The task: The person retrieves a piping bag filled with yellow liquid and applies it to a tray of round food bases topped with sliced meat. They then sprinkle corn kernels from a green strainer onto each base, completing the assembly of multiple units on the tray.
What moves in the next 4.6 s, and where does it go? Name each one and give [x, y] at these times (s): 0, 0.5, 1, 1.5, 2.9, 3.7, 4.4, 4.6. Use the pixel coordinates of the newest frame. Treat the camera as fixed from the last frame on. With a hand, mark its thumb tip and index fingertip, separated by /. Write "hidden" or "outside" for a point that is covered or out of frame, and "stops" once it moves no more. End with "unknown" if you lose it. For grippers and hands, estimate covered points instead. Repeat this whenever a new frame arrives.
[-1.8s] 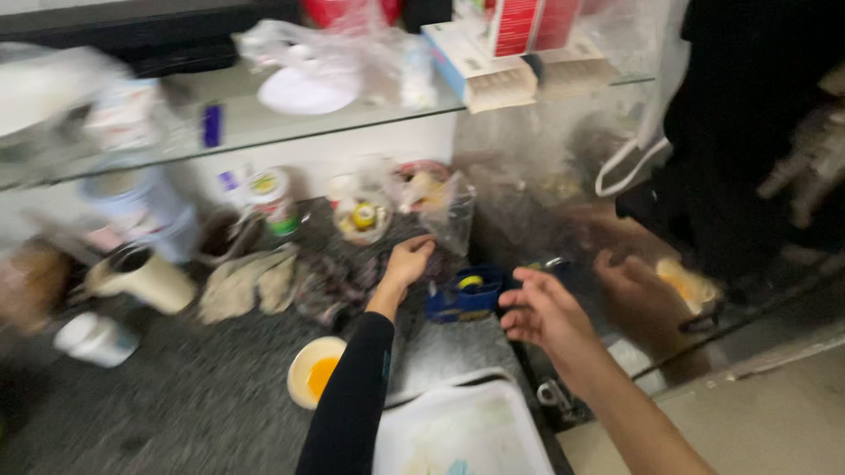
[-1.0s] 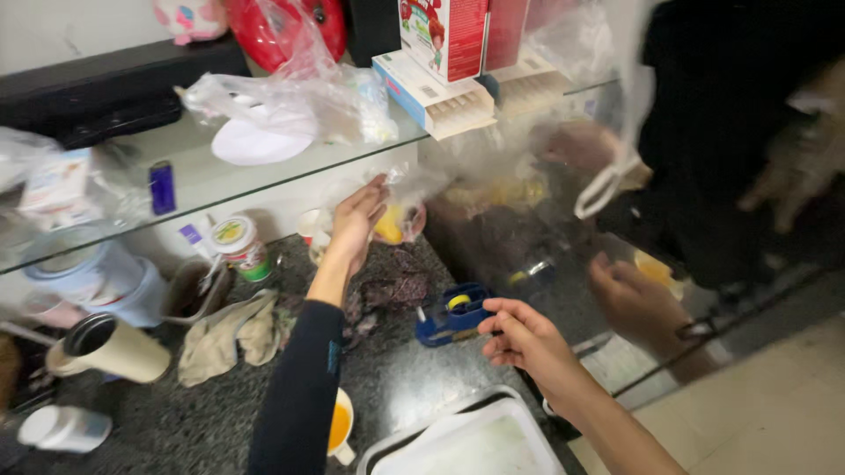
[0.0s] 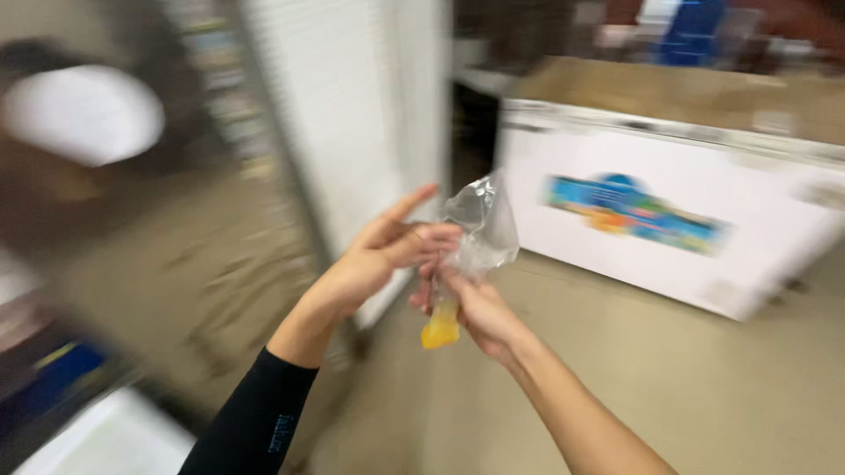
clear piping bag with yellow sauce: [462, 257] [695, 384] outside hidden outside outside outside outside
left hand: [422, 225]/[436, 192] [661, 400]/[682, 424] outside unknown
right hand: [442, 262]/[423, 271] [663, 380]/[640, 400] outside unknown

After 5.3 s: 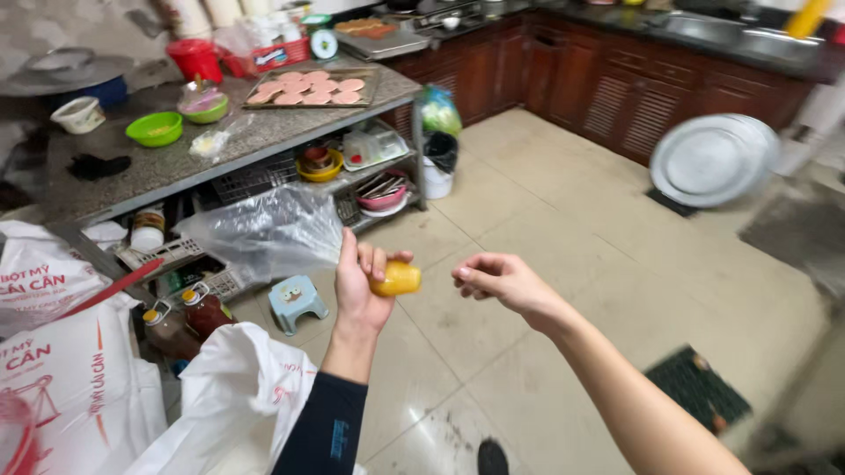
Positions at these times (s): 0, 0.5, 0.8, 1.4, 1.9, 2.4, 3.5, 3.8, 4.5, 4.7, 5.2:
clear piping bag with yellow sauce: [297, 241] [263, 152] [271, 91] [255, 47] [258, 12] [255, 13] [278, 28] [278, 30] [264, 31] [236, 22] [242, 28]
left hand: [341, 232]/[362, 269] [292, 138]/[315, 159] [294, 85]/[315, 99] [270, 39]/[292, 44] [279, 12]/[289, 20] [285, 19]/[290, 30] [302, 32]/[305, 45] [301, 33]/[305, 44] [289, 34]/[294, 47] [272, 26]/[279, 39] [273, 32]/[277, 44]
right hand: [462, 271]/[456, 279] [375, 160]/[374, 171] [359, 115]/[359, 122] [336, 57]/[338, 61] [332, 38]/[331, 40] [351, 49]/[347, 55] [354, 52]/[349, 56] [352, 53]/[348, 56] [342, 52]/[338, 56] [337, 50]/[333, 54] [328, 51]/[323, 55]

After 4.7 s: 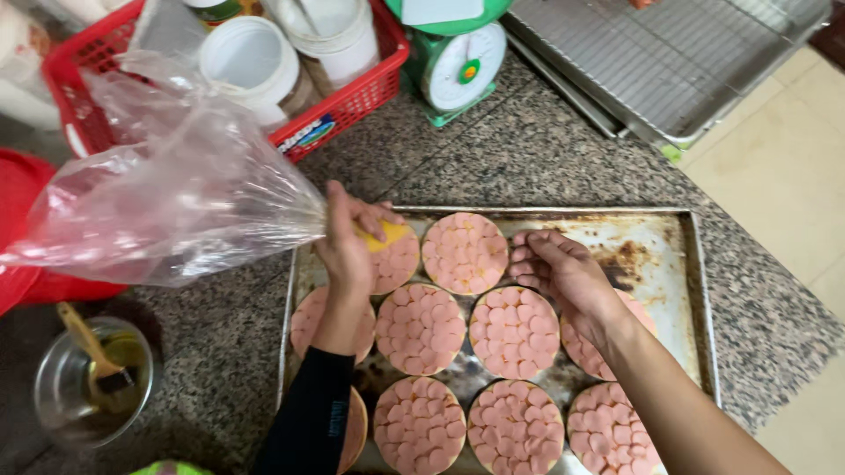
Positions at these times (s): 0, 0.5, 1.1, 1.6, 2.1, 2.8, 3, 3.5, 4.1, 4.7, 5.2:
clear piping bag with yellow sauce: [211, 222] [220, 188] [189, 196] [178, 225] [187, 260] [184, 304] [111, 330] [92, 356] [114, 390] outside [129, 474]
left hand: [331, 191]/[361, 227] [326, 180]/[344, 215] [295, 182]/[315, 216] [281, 207]/[303, 240] [285, 238]/[307, 265] [283, 288]/[306, 323] [228, 285]/[264, 316] [213, 300]/[247, 329] [223, 337]/[258, 368] [173, 382]/[224, 394] [244, 407]/[283, 435]
right hand: [534, 238]/[518, 244] [502, 235]/[486, 239] [482, 231]/[467, 239] [466, 239]/[450, 245] [449, 248]/[437, 255] [423, 274]/[409, 281] [424, 278]/[409, 287] [408, 286]/[398, 293] [394, 292]/[382, 299] [392, 320]/[382, 328] [393, 337]/[385, 343]

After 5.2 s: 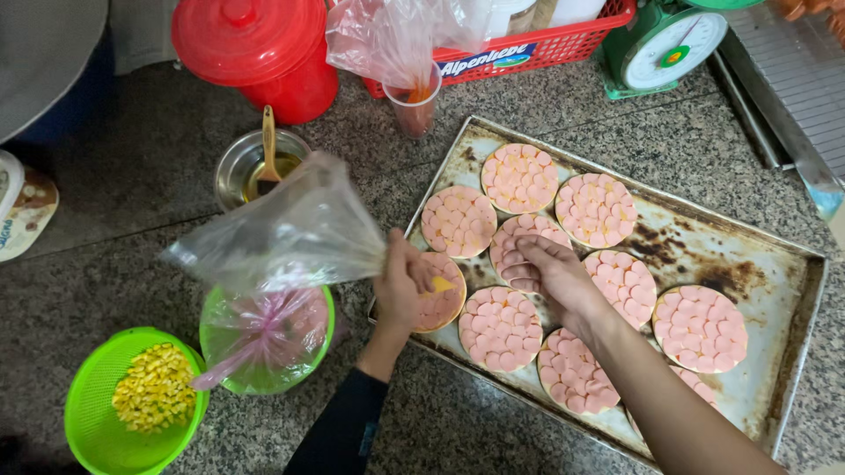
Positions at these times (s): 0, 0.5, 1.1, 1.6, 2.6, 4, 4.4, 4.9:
clear piping bag with yellow sauce: [298, 237] [314, 247] [320, 268] [295, 276] [468, 171] [387, 150] [384, 173] [425, 153]
left hand: [395, 235]/[411, 273] [396, 245]/[406, 278] [395, 275]/[405, 301] [377, 277]/[387, 311] [552, 194]/[548, 233] [477, 177]/[479, 211] [474, 199]/[474, 229] [528, 179]/[543, 218]
right hand: [523, 245]/[511, 249] [524, 244]/[512, 248] [514, 244]/[500, 250] [516, 251]/[503, 255] [659, 272]/[640, 272] [632, 263]/[612, 263] [631, 266]/[611, 266] [710, 300]/[691, 296]

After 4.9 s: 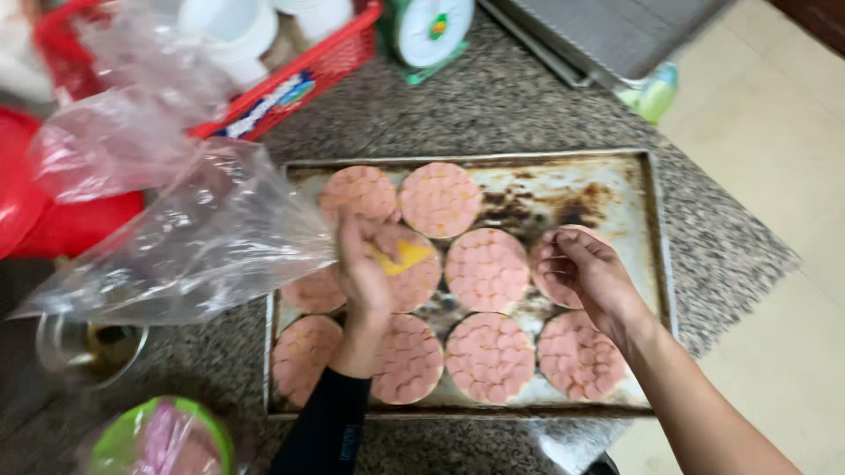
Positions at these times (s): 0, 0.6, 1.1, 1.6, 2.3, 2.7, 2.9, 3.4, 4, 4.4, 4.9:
clear piping bag with yellow sauce: [218, 244] [387, 207] [396, 219] [389, 233] [317, 231] [321, 195] [420, 184] [466, 148] [436, 144] [418, 161] [406, 191]
left hand: [343, 214]/[378, 242] [468, 206]/[477, 244] [476, 236]/[481, 272] [457, 242]/[462, 275] [404, 226]/[422, 256] [435, 189]/[463, 224] [513, 186]/[530, 225] [545, 171]/[545, 208] [524, 173]/[524, 210] [502, 185]/[507, 219] [493, 207]/[495, 242]
right hand: [565, 236]/[550, 240] [597, 246]/[579, 248] [592, 240]/[573, 243] [584, 238]/[567, 244] [579, 241]/[564, 243] [620, 242]/[603, 241] [639, 245]/[622, 245] [666, 261]/[647, 258] [652, 264]/[634, 264] [644, 261]/[626, 261] [635, 263]/[618, 263]

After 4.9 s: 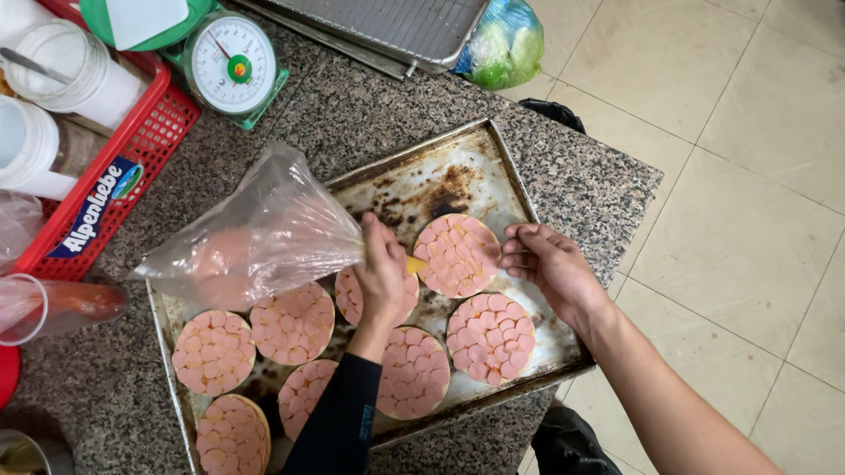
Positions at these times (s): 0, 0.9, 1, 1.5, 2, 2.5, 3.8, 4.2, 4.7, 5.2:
clear piping bag with yellow sauce: [271, 237] [413, 293] [401, 290] [398, 313] [381, 334] [358, 355] [249, 386] [216, 385] [210, 405] [230, 433]
left hand: [367, 223]/[384, 254] [490, 292]/[500, 329] [478, 285]/[493, 317] [479, 313]/[490, 335] [455, 326]/[472, 350] [440, 338]/[458, 362] [336, 351]/[372, 364] [308, 340]/[348, 351] [294, 361]/[332, 374] [307, 390]/[342, 406]
right hand: [524, 231]/[509, 236] [580, 266]/[564, 270] [586, 267]/[569, 272] [588, 268]/[570, 273] [578, 274]/[562, 279] [565, 275]/[550, 281] [493, 291]/[480, 298] [475, 294]/[462, 301] [460, 292]/[449, 299] [433, 298]/[420, 308]

